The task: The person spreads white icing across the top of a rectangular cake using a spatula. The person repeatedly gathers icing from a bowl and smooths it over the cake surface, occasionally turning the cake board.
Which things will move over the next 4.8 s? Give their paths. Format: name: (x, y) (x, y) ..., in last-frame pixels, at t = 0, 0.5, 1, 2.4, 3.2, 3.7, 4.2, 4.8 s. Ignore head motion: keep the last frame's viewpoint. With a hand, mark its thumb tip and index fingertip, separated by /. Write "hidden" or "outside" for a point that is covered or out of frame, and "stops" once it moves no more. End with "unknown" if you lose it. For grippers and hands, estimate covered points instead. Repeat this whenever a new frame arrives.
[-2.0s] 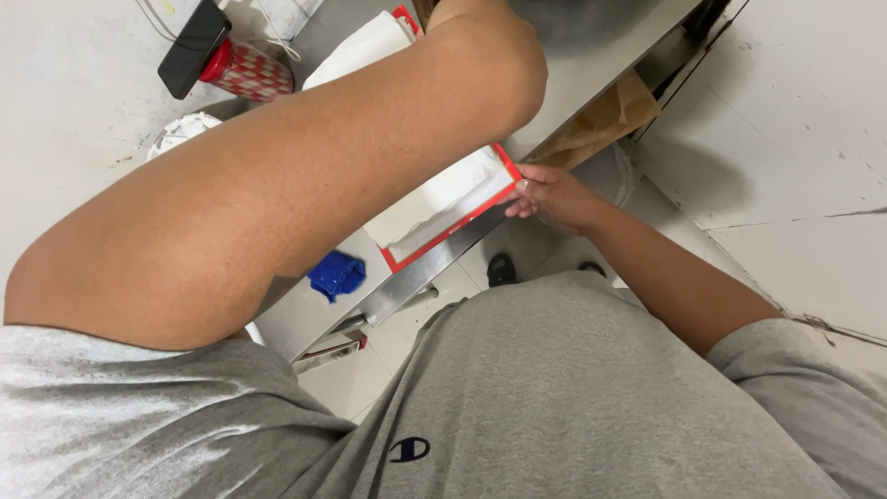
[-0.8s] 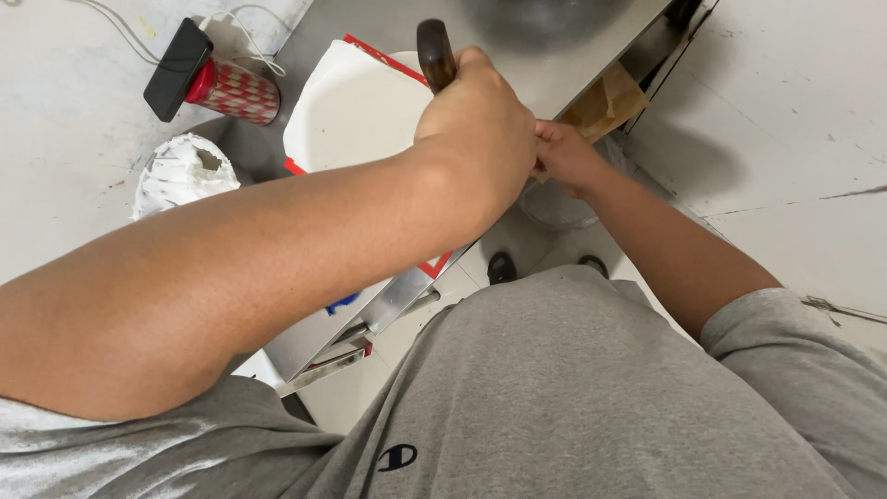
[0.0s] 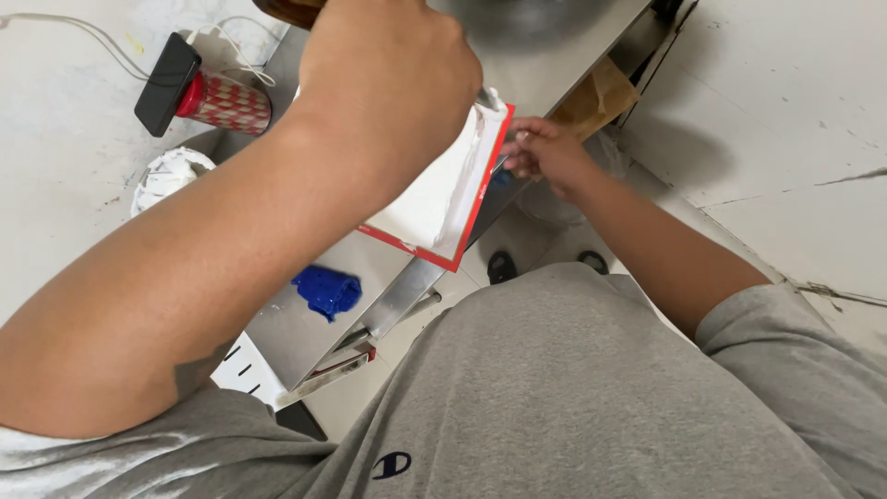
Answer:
wooden-handled icing spatula: (298, 11) (362, 77) (438, 82) (338, 36) (296, 129) (379, 104) (323, 51) (388, 72)
white iced rectangular cake on red-edged board: (402, 159) (379, 155) (387, 156) (385, 148) (380, 155) stops
left hand: (422, 91)/(416, 96) (427, 156)/(422, 137) (381, 58)/(375, 67) (425, 135)/(420, 134) (399, 209)/(390, 190) (420, 187)/(422, 156) (405, 144)/(401, 128) (433, 173)/(433, 143)
right hand: (519, 138)/(507, 130) (490, 187)/(477, 185) (485, 195)/(474, 196) (482, 197)/(470, 201) (492, 170)/(482, 175) (496, 169)/(482, 164) stops

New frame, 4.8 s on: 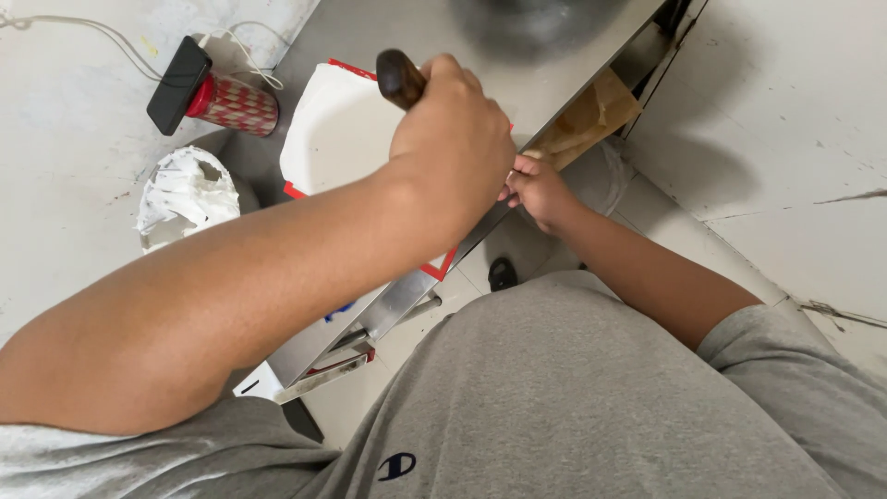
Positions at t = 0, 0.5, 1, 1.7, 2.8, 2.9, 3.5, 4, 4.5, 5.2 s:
wooden-handled icing spatula: (403, 82) (363, 62) (391, 120) (385, 38) (400, 138) (400, 150) (285, 110) (374, 99) (450, 89) (316, 35)
left hand: (444, 181)/(444, 151) (444, 162)/(439, 140) (438, 198)/(441, 162) (440, 134)/(442, 123) (435, 227)/(439, 189) (429, 233)/(435, 203) (409, 182)/(402, 181) (450, 129)/(460, 111) (456, 202)/(460, 171) (448, 95)/(442, 98)
right hand: (508, 173)/(490, 167) (509, 168)/(493, 156) (507, 168)/(492, 150) (511, 166)/(494, 150) (511, 154)/(497, 135) (512, 154)/(498, 134) (532, 154)/(523, 140) (518, 181)/(502, 177) (513, 180)/(512, 169) (519, 179)/(510, 168)

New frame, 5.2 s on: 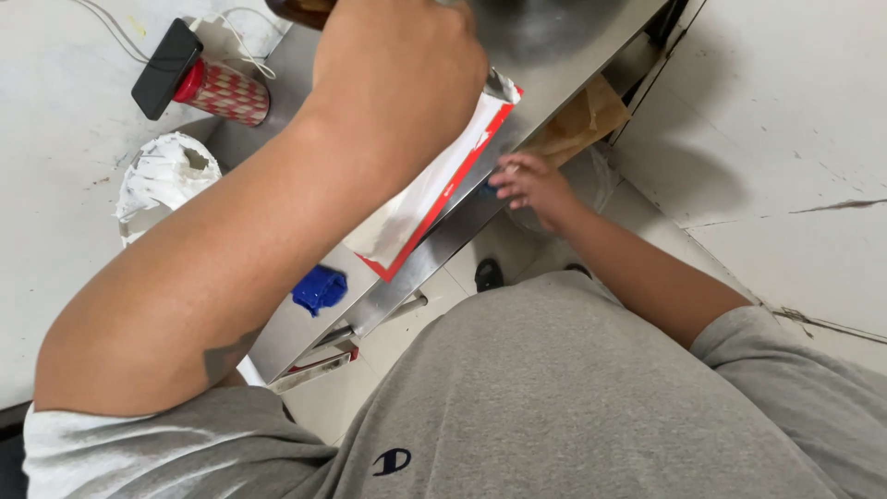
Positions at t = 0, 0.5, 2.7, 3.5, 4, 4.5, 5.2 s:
wooden-handled icing spatula: (308, 11) hidden hidden (355, 30) (469, 137) (447, 106) (410, 56)
white iced rectangular cake on red-edged board: (395, 146) (388, 135) (387, 135) (395, 122) (391, 134) (389, 124) (392, 127)
left hand: (440, 74)/(434, 78) outside unknown
right hand: (509, 170)/(500, 160) (460, 201)/(456, 206) (481, 193)/(472, 199) (482, 189)/(476, 199) (496, 182)/(484, 183) stops

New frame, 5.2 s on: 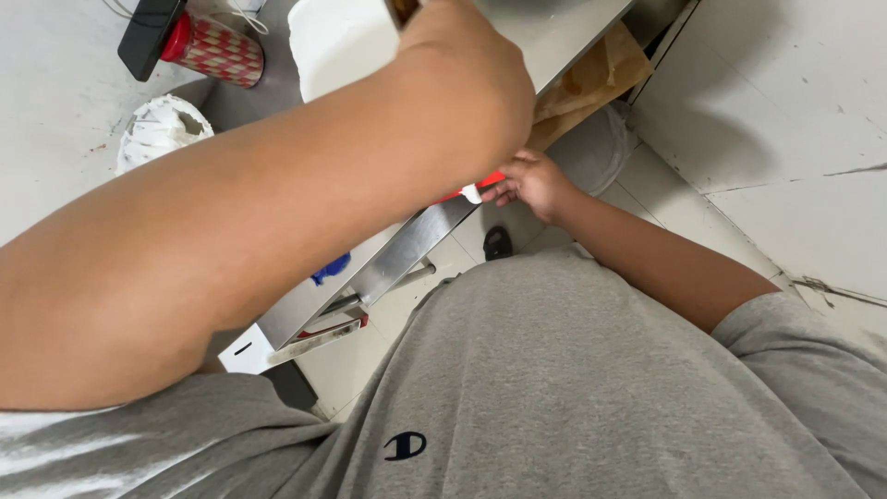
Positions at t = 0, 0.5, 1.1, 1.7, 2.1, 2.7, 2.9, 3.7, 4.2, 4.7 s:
wooden-handled icing spatula: (403, 12) outside outside outside (332, 2) outside outside outside hidden hidden
right hand: (500, 158)/(486, 156) (501, 160)/(486, 152) (497, 153)/(478, 151) (500, 147)/(481, 141) (502, 151)/(483, 147) (507, 140)/(495, 133) (513, 132)/(498, 123) (525, 123)/(510, 113) stops

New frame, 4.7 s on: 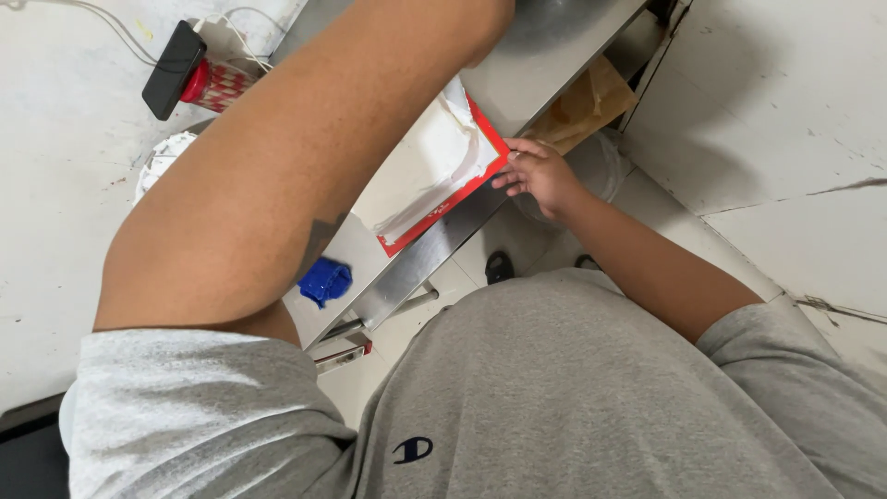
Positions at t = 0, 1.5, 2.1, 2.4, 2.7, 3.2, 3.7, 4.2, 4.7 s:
wooden-handled icing spatula: hidden (333, 110) (401, 4) (399, 17) (380, 60) (326, 89) (367, 49) (403, 14) (361, 44)
white iced rectangular cake on red-edged board: (395, 132) (394, 124) (385, 121) (388, 121) (386, 127) (383, 121) stops
left hand: (457, 32)/(459, 28) (401, 209)/(398, 199) (440, 89)/(444, 87) (434, 116)/(433, 107) (408, 169)/(411, 151) (401, 192)/(400, 184) (462, 84)/(466, 82) (443, 115)/(456, 107) (391, 156)/(393, 141)
right hand: (513, 154)/(499, 144) (525, 137)/(510, 128) (489, 177)/(477, 167) (489, 178)/(475, 168) (495, 173)/(482, 158) (509, 150)/(505, 123) (504, 164)/(489, 158) (505, 160)/(490, 155) (511, 154)/(495, 148)

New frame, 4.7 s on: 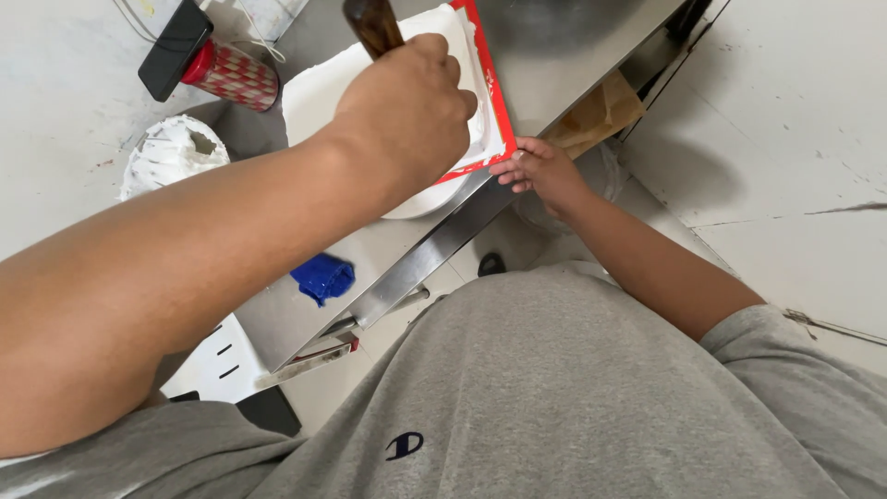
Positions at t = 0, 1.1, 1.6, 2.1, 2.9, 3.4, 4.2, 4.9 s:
wooden-handled icing spatula: (378, 30) (309, 17) (349, 19) (383, 21) (353, 43) (286, 102) (294, 180) hidden
white iced rectangular cake on red-edged board: (391, 107) (389, 107) (396, 109) (398, 107) (398, 110) (407, 116) (402, 105) (392, 142)
left hand: (402, 147)/(405, 133) (410, 118)/(395, 119) (471, 84)/(473, 87) (416, 127)/(412, 117) (395, 136)/(390, 131) (327, 192)/(331, 181) (228, 170)/(232, 165) (379, 125)/(383, 120)
right hand: (517, 153)/(501, 146) (529, 137)/(515, 137) (529, 137)/(514, 132) (529, 135)/(515, 133) (536, 131)/(521, 129) (544, 116)/(531, 117) (546, 96)/(535, 97) (498, 201)/(483, 192)

